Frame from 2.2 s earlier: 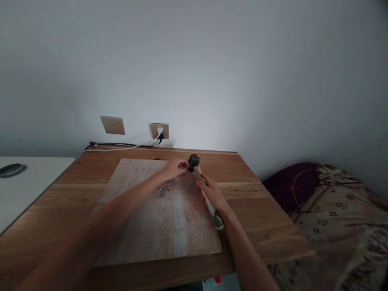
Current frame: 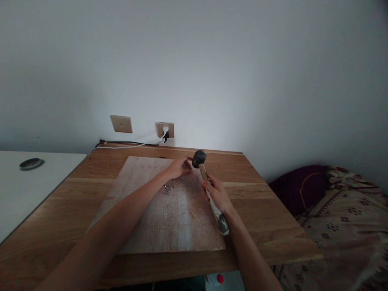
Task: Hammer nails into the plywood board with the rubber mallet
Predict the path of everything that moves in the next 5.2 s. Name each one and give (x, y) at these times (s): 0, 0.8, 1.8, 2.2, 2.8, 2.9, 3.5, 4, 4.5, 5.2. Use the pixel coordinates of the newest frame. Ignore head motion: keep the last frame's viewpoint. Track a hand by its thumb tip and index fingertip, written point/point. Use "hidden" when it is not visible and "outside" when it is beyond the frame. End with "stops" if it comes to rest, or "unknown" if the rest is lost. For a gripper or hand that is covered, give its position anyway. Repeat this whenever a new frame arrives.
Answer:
rubber mallet with white handle: (208, 188) (206, 188) (206, 189) (201, 189) (198, 190) (198, 191) (199, 191) (192, 179) (191, 184) (188, 189)
left hand: (191, 172)/(193, 161) (168, 180)/(174, 178) (181, 170)/(185, 169) (184, 170)/(186, 168) (182, 171)/(187, 162) (182, 171)/(186, 162) (167, 185)/(174, 189) (174, 166)/(179, 165) (175, 169)/(178, 169) (172, 176)/(173, 176)
right hand: (201, 181)/(202, 185) (199, 181)/(200, 185) (199, 181)/(200, 184) (194, 181)/(195, 185) (191, 183)/(192, 187) (191, 183)/(192, 187) (192, 183)/(192, 184) (187, 172)/(188, 176) (185, 178)/(186, 182) (182, 183)/(183, 186)

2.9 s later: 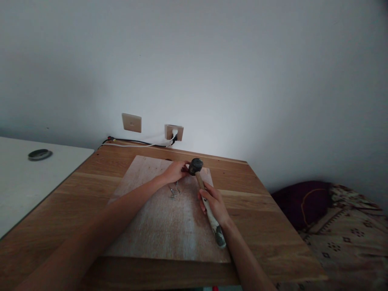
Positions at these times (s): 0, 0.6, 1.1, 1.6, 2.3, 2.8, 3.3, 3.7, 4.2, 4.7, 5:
rubber mallet with white handle: (205, 197) (206, 198) (200, 185) (199, 190) (195, 195) (196, 193) (195, 192) (190, 189) stops
left hand: (188, 175)/(192, 166) (173, 188)/(180, 193) (180, 170)/(185, 169) (181, 172)/(184, 172) (179, 179)/(180, 180) (178, 188)/(179, 192) (173, 172)/(179, 169) (174, 172)/(178, 169) (174, 172)/(178, 163) (170, 194)/(175, 192) (172, 200)/(176, 202)
right hand: (199, 189)/(199, 193) (200, 189)/(200, 190) (196, 178)/(195, 181) (193, 183)/(194, 187) (190, 188)/(190, 190) (191, 186)/(191, 188) (192, 184)/(192, 186) (185, 180)/(186, 184) (184, 185)/(184, 186) stops

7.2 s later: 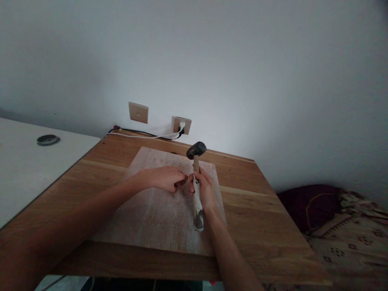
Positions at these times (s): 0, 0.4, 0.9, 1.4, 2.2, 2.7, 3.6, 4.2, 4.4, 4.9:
rubber mallet with white handle: (197, 182) (194, 182) (193, 183) (188, 182) (177, 183) (175, 184) (203, 178) (198, 179) (196, 179) (183, 176)
left hand: (174, 187)/(178, 190) (166, 157)/(167, 158) (168, 161)/(167, 162) (168, 163)/(172, 154) (167, 163)/(171, 156) (166, 163)/(171, 157) (189, 192)/(187, 196) (156, 159)/(157, 159) (159, 160)/(161, 161) (161, 161)/(164, 154)
right hand: (195, 172)/(193, 177) (191, 173)/(189, 174) (190, 173)/(189, 178) (184, 173)/(183, 177) (171, 176)/(172, 179) (170, 177)/(170, 179) (203, 166)/(199, 162) (196, 168)/(192, 164) (194, 169)/(190, 163) (177, 166)/(176, 168)

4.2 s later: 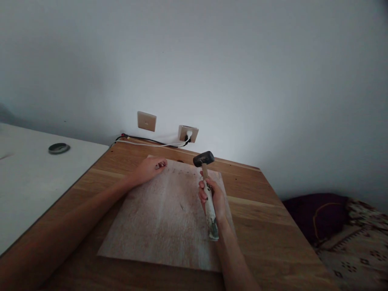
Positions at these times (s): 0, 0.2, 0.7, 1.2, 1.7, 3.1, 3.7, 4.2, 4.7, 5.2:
rubber mallet with white handle: (208, 191) (205, 191) (193, 188) (178, 196) (177, 195) (198, 191) (187, 193) (181, 194) (170, 190) (167, 193)
small metal nail: (182, 207) (182, 207) (182, 207) hidden hidden hidden (162, 165) stops
left hand: (164, 168)/(165, 168) (167, 169)/(169, 170) (169, 170)/(172, 163) (168, 170)/(171, 161) (165, 170)/(172, 162) (186, 211)/(185, 216) (161, 168)/(163, 168) (162, 168)/(164, 167) (162, 170)/(166, 159) (163, 169)/(163, 165)
right hand: (206, 180)/(201, 174) (204, 180)/(199, 174) (187, 178)/(186, 179) (174, 187)/(175, 191) (173, 188)/(172, 190) (198, 179)/(196, 176) (184, 183)/(182, 183) (176, 182)/(176, 187) (167, 181)/(165, 184) (162, 186)/(162, 185)

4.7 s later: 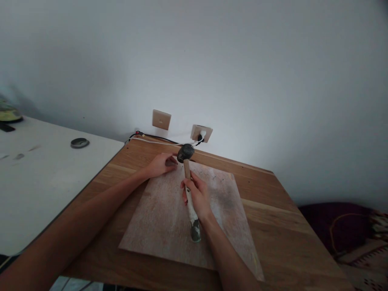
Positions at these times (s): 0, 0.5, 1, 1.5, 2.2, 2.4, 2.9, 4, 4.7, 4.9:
rubber mallet with white handle: (189, 188) (184, 190) (200, 186) (209, 217) (206, 211) stops
left hand: (176, 168)/(179, 157) (176, 167)/(176, 162) (175, 167)/(177, 157) (176, 168)/(178, 161) (162, 145)/(164, 147) (165, 147)/(166, 149) stops
right hand: (184, 179)/(182, 181) (179, 183)/(178, 182) (197, 174)/(198, 170) (212, 207)/(208, 206) (209, 215)/(212, 211) (214, 220)/(211, 218) outside (71, 271)/(79, 251) (75, 272)/(78, 257) outside

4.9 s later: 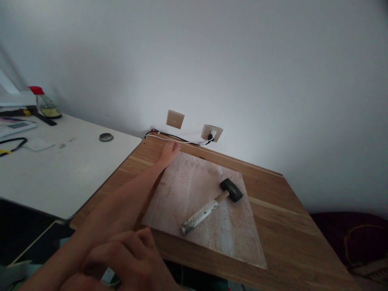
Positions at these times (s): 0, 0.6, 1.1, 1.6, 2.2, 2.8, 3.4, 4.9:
plywood board: (206, 201) (206, 201) (206, 201) (206, 201) (214, 199) (277, 219) (260, 218) (212, 202)
left hand: (178, 146)/(178, 147) (179, 146)/(179, 147) (178, 145)/(179, 147) (175, 143)/(176, 145) (186, 173)/(184, 168) (252, 211)/(247, 195) (245, 215)/(238, 210) (203, 170)/(203, 159)
right hand: (87, 281)/(88, 260) (115, 242)/(116, 230) (100, 279)/(100, 255) (153, 224)/(158, 206) (233, 255)/(230, 234) (320, 281)/(311, 258) (328, 286)/(312, 267) (239, 192)/(235, 193)

